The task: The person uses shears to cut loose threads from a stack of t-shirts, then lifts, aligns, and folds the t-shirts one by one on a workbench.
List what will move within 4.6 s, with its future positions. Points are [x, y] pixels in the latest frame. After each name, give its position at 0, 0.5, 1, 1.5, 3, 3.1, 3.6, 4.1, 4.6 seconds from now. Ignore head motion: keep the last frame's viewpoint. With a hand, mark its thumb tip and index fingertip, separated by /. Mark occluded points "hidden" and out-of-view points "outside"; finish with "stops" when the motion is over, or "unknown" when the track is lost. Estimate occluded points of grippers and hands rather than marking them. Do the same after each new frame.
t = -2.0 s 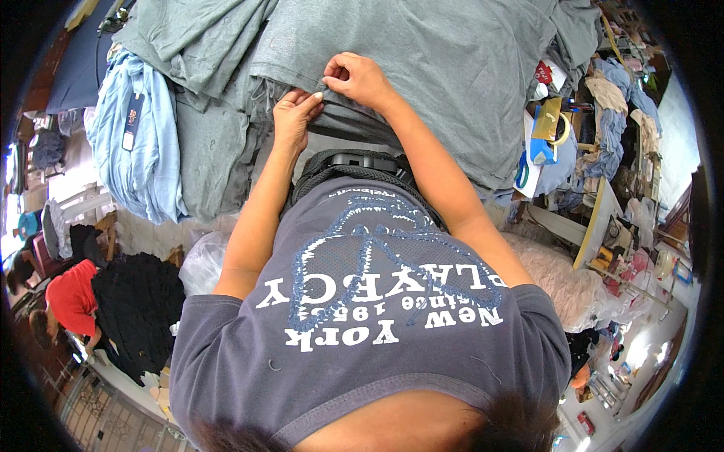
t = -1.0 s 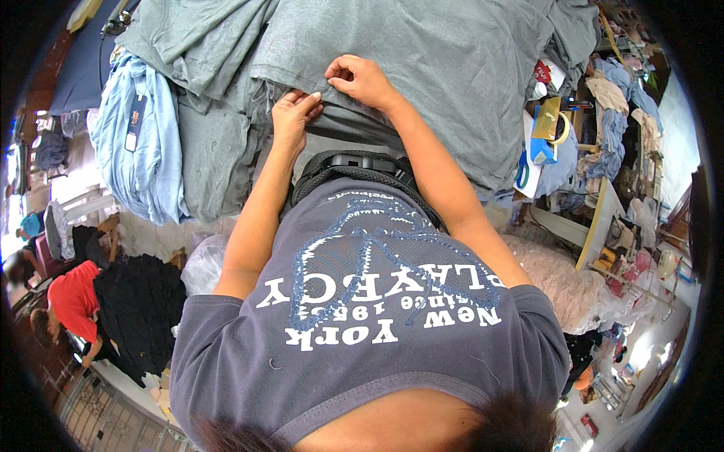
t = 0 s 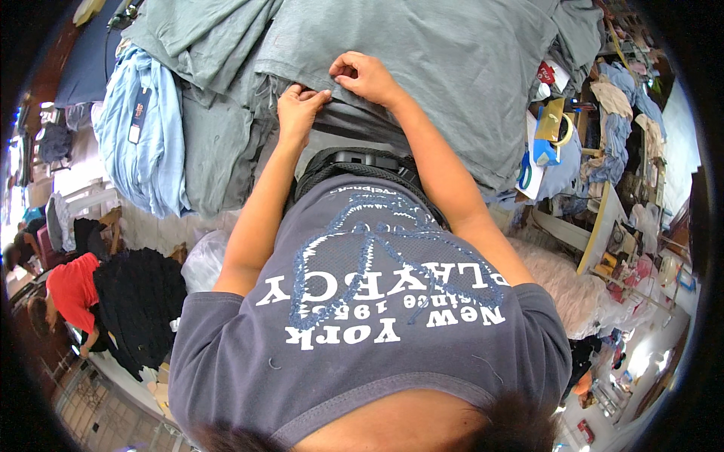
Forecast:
blue-handled shears: [526, 164] [526, 164] [526, 164] [526, 164] [522, 161] [520, 159] [522, 157] [524, 181] [481, 171]
gray-green logo t-shirt: [407, 52] [411, 53] [410, 52] [411, 55] [431, 53] [431, 53] [427, 54] [429, 60] [433, 60]
right hand: [337, 81]/[335, 73] [338, 81]/[335, 73] [336, 81]/[335, 72] [348, 88]/[349, 76] [510, 179]/[519, 174] [508, 180]/[516, 175] [513, 170]/[524, 164] [511, 185]/[524, 169] [472, 197]/[486, 170]

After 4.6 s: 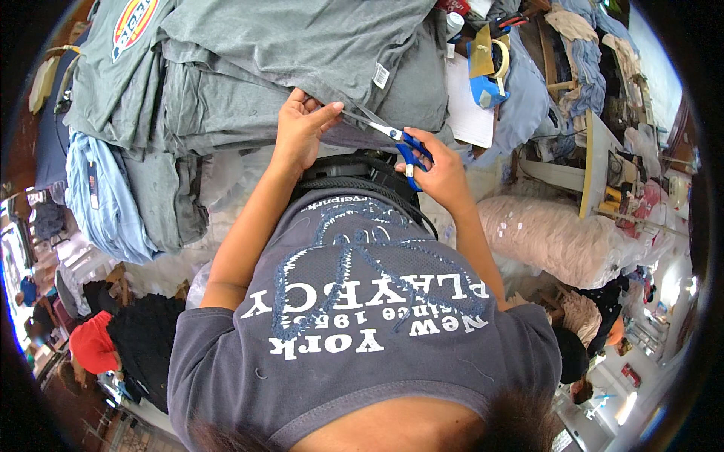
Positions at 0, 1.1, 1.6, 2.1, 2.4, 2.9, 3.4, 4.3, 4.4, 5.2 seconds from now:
blue-handled shears: [394, 134] [389, 127] [379, 116] [375, 109] [378, 115] [374, 111] [379, 103] [567, 114] [552, 99] [489, 82]
gray-green logo t-shirt: [305, 40] [303, 38] [302, 34] [303, 33] [303, 35] [303, 36] [303, 36] [307, 5] [301, 3] [302, 2]
left hand: [342, 106]/[328, 85] [340, 106]/[313, 70] [339, 104]/[311, 66] [334, 97]/[302, 64] [323, 90]/[295, 64] [325, 95]/[288, 66] [326, 94]/[297, 64] [178, 91]/[176, 76] [168, 79]/[169, 76] [222, 48]/[220, 29]
right hand: [403, 166]/[411, 132] [394, 162]/[403, 127] [384, 152]/[396, 112] [376, 145]/[390, 105] [381, 151]/[393, 114] [376, 144]/[385, 105] [376, 139]/[391, 102] [547, 124]/[553, 102] [535, 100]/[539, 86] [469, 71]/[494, 68]

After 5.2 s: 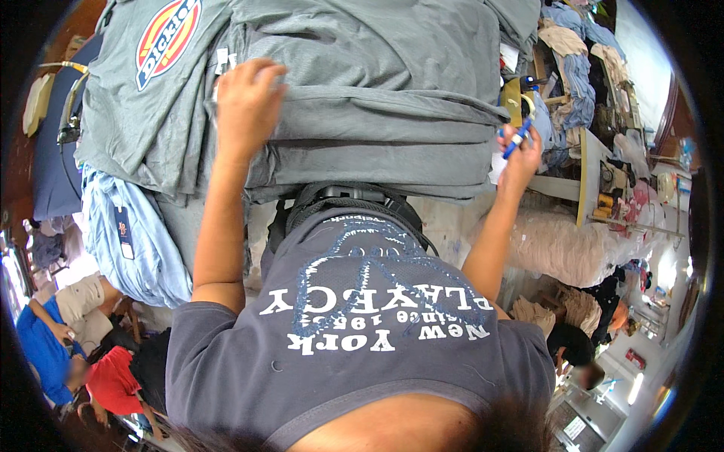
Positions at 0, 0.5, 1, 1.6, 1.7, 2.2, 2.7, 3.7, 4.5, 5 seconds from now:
blue-handled shears: [519, 136] [445, 92] [419, 83] [224, 25] [283, 29] [374, 127] [357, 144] [349, 128] [346, 121] [335, 108]
gray-green logo t-shirt: [368, 51] [362, 61] [364, 41] [366, 21] [365, 24] [337, 44] [330, 45] [330, 41] [328, 39] [327, 36]
left hand: [290, 93]/[290, 72] [342, 137]/[351, 119] [324, 96]/[319, 87] [358, 105]/[348, 111] [337, 113]/[335, 114] [294, 108]/[296, 99] [312, 119]/[307, 100] [312, 110]/[306, 93] [311, 104]/[301, 83] [315, 105]/[304, 82]
right hand: [507, 129]/[524, 124] [439, 105]/[450, 93] [421, 101]/[434, 81] [253, 45]/[254, 10] [302, 58]/[306, 26] [378, 153]/[388, 127] [364, 171]/[382, 142] [352, 159]/[370, 128] [347, 154]/[367, 126] [338, 140]/[363, 109]

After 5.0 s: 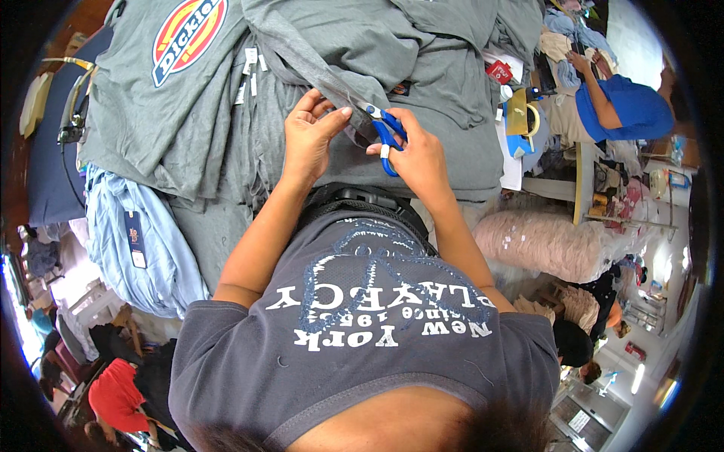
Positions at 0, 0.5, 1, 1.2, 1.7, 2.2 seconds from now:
blue-handled shears: [377, 116] [375, 115] [377, 116] [443, 116] [503, 152] [511, 169]
gray-green logo t-shirt: [364, 45] [363, 45] [367, 41] [364, 34] [411, 19] [413, 49]
left hand: [351, 112]/[339, 89] [351, 116]/[339, 91] [351, 117]/[340, 91] [332, 101]/[325, 87] [427, 80]/[422, 57] [424, 150]/[449, 139]
right hand: [372, 147]/[394, 118] [371, 147]/[394, 117] [372, 151]/[391, 124] [430, 142]/[451, 113] [501, 170]/[508, 158] [450, 154]/[465, 122]

